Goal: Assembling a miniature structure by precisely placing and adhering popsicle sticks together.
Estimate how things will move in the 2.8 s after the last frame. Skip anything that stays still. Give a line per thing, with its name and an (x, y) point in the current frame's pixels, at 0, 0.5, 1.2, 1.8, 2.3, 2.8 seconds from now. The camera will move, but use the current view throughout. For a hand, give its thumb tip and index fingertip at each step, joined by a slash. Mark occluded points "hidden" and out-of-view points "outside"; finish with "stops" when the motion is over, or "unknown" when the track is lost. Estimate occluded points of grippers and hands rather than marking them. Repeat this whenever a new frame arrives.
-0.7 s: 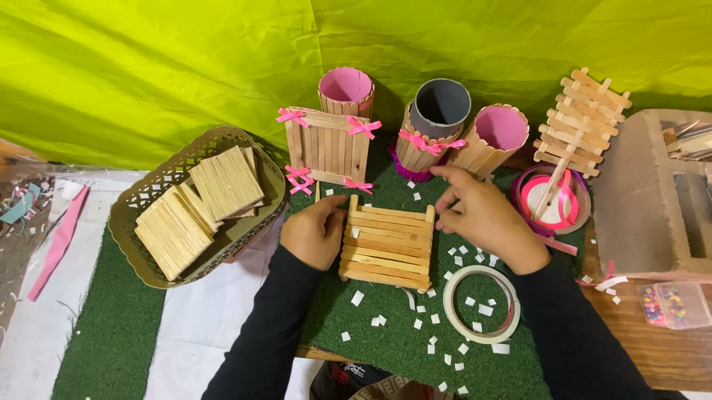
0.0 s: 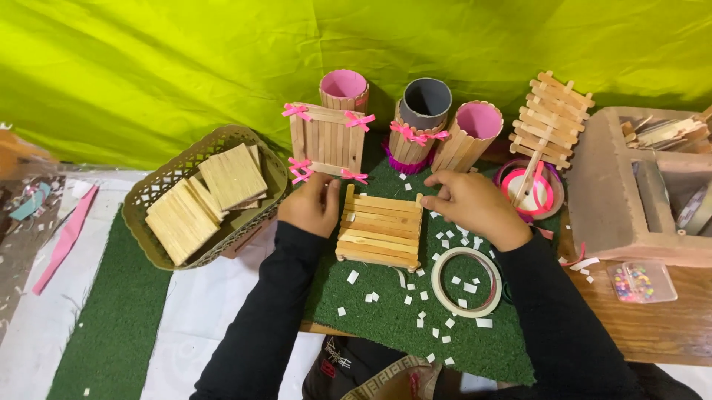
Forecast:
popsicle stick box structure: (380, 230) (379, 231) (379, 233) (387, 233) (389, 237) (398, 215)
left hand: (334, 184)/(330, 185) (347, 196)/(339, 188) (346, 205)/(341, 193) (352, 207)/(351, 187) (354, 230)/(357, 203) (360, 251)/(366, 248)
right hand: (429, 202)/(429, 188) (419, 205)/(421, 185) (430, 207)/(423, 183) (422, 205)/(420, 186) (438, 241)/(430, 195) (451, 235)/(451, 209)

